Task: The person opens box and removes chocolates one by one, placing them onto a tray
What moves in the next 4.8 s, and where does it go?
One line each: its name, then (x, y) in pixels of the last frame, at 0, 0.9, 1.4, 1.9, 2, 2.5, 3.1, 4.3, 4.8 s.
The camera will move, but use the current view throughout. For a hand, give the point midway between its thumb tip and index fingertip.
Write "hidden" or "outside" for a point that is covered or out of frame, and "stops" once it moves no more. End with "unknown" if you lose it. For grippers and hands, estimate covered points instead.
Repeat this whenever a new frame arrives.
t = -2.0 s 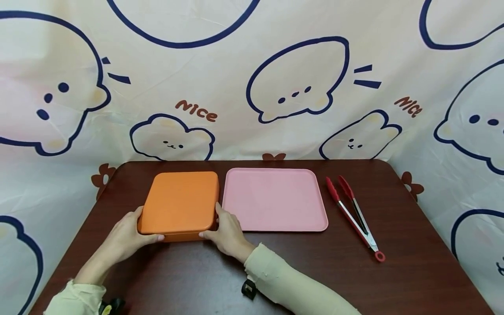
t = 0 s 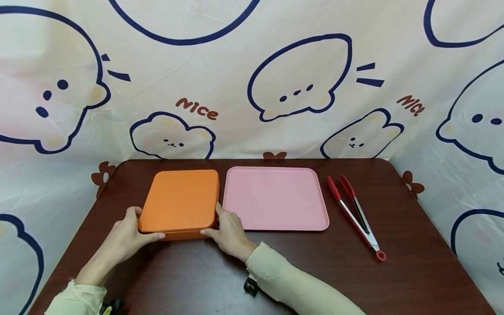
orange box lid: (180, 199) (179, 196) (178, 194) (179, 191) (179, 190) (181, 187) (180, 183) (178, 228) (175, 256)
orange box base: (180, 220) (179, 224) (178, 225) (179, 222) (178, 222) (180, 219) (185, 191) stops
left hand: (149, 223) (146, 214) (145, 215) (148, 212) (148, 212) (150, 209) (137, 193) (137, 224) (135, 245)
right hand: (205, 216) (203, 211) (205, 207) (207, 202) (207, 202) (208, 199) (211, 196) (213, 231) (211, 256)

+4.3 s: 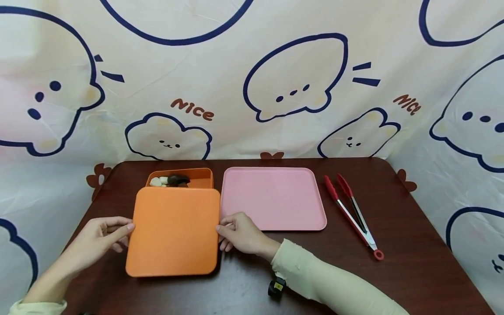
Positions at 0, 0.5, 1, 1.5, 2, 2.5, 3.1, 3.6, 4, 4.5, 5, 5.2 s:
orange box lid: (174, 230) (171, 258) (168, 271) (166, 274) (165, 271) stops
left hand: (132, 226) (131, 248) (123, 266) (128, 264) (130, 256) (128, 258) (130, 259) (131, 254) (129, 239) (123, 204) (137, 182) (138, 179)
right hand: (210, 233) (208, 257) (205, 270) (204, 274) (203, 267) (205, 262) (207, 261) (204, 263) (207, 257) (244, 240) (300, 215) (321, 212)

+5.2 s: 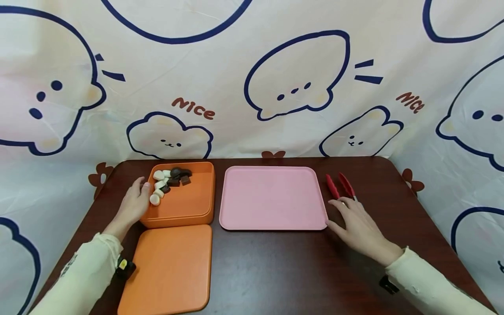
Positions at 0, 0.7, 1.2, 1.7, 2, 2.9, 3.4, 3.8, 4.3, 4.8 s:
red and steel tongs: (345, 192) (354, 211) (358, 205) (353, 194) (341, 193) (301, 190) (267, 188) (245, 187) (217, 185) (209, 187)
right hand: (322, 212) (349, 211) (358, 209) (350, 199) (338, 198) (298, 197) (265, 194) (245, 196) (219, 194) (206, 194)

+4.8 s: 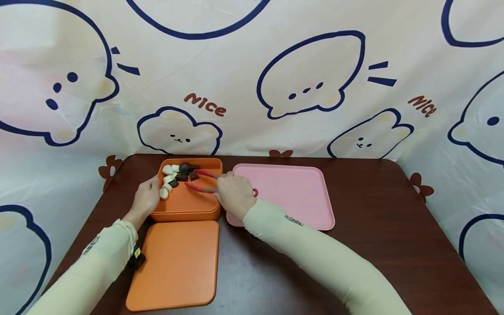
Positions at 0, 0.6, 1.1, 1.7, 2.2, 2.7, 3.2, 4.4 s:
red and steel tongs: (218, 184) (215, 183) (216, 183) (220, 185) (220, 189) (216, 192) (217, 190) (251, 185)
square brown chocolate: (193, 176) (193, 176) (193, 176) (189, 175) (189, 180) (189, 185) (186, 181) (215, 172)
right hand: (215, 191) (212, 191) (212, 192) (216, 190) (217, 195) (211, 200) (215, 196) (246, 191)

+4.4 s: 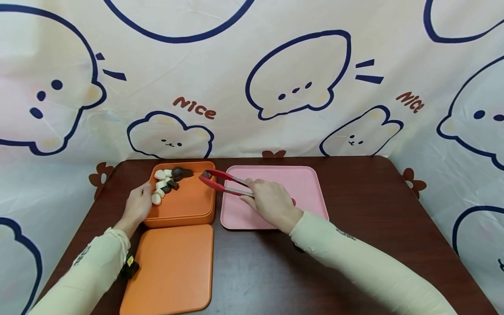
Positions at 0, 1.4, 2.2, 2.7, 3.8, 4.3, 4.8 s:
red and steel tongs: (243, 187) (268, 184) (262, 178) (245, 183) (214, 192) (210, 193) (208, 191)
square brown chocolate: (206, 175) (240, 174) stops
right hand: (239, 193) (265, 191) (256, 184) (241, 192) (212, 200) (207, 202) (205, 201)

